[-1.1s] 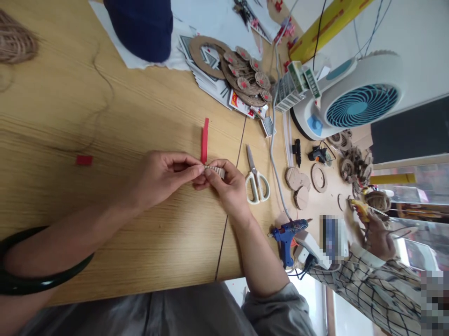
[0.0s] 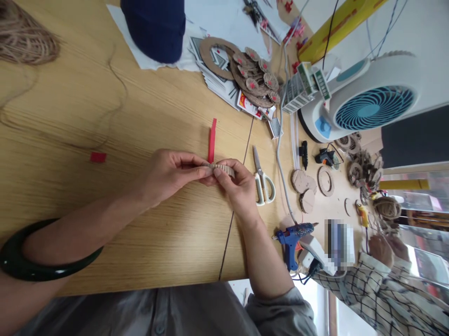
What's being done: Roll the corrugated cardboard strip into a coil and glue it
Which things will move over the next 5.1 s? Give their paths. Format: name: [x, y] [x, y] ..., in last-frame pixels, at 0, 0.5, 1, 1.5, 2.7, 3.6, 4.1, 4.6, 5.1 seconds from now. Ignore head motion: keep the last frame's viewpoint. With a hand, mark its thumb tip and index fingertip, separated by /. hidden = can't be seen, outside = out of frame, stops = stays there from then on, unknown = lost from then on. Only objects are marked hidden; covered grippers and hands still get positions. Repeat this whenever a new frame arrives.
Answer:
left hand: [215, 170]/[215, 173] [211, 170]/[214, 173] [211, 171]/[213, 174] [209, 170]/[211, 172] [207, 168]/[210, 173] [208, 170]/[209, 173] [208, 168]/[211, 173] [212, 171]/[215, 173] [208, 161]/[211, 165]
right hand: [211, 168]/[216, 167] [211, 166]/[216, 169] [212, 168]/[215, 169] [208, 167]/[213, 171] [206, 168]/[213, 171] [208, 167]/[214, 171] [206, 167]/[215, 173] [209, 172]/[215, 177] [212, 166]/[214, 170]

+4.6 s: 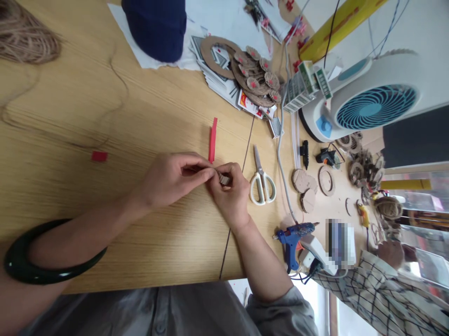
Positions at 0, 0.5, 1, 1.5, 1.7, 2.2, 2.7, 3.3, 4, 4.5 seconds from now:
corrugated cardboard strip: [222, 176] [221, 165] [224, 167] [222, 169] [224, 169] [223, 170] [223, 171] [223, 172] [224, 170] [220, 168]
left hand: [213, 170]/[216, 172] [209, 160]/[212, 164] [213, 160]/[217, 164] [213, 165]/[214, 166] [212, 165]/[213, 166] [211, 166]/[213, 167] [210, 168]/[213, 168] [208, 168]/[212, 168] [212, 166]/[212, 168] [210, 164]/[212, 163]
right hand: [210, 171]/[215, 176] [214, 165]/[215, 169] [213, 166]/[217, 174] [205, 168]/[215, 173] [210, 167]/[218, 166] [209, 165]/[215, 168] [209, 165]/[214, 170] [207, 166]/[218, 174] [211, 165]/[218, 168] [210, 170]/[204, 176]

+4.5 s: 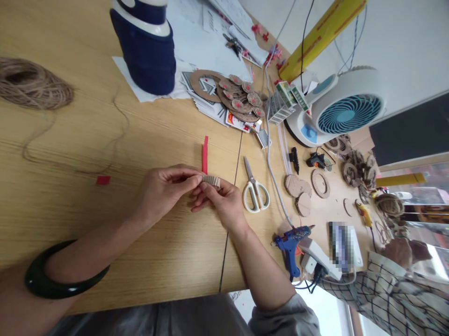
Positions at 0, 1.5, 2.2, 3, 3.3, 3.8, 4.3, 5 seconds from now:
right hand: [201, 183]/[198, 189] [202, 179]/[208, 182] [200, 180]/[208, 185] [200, 180]/[209, 182] [198, 181]/[209, 184] [202, 181]/[212, 185] [201, 178]/[204, 186] [200, 179]/[207, 188]

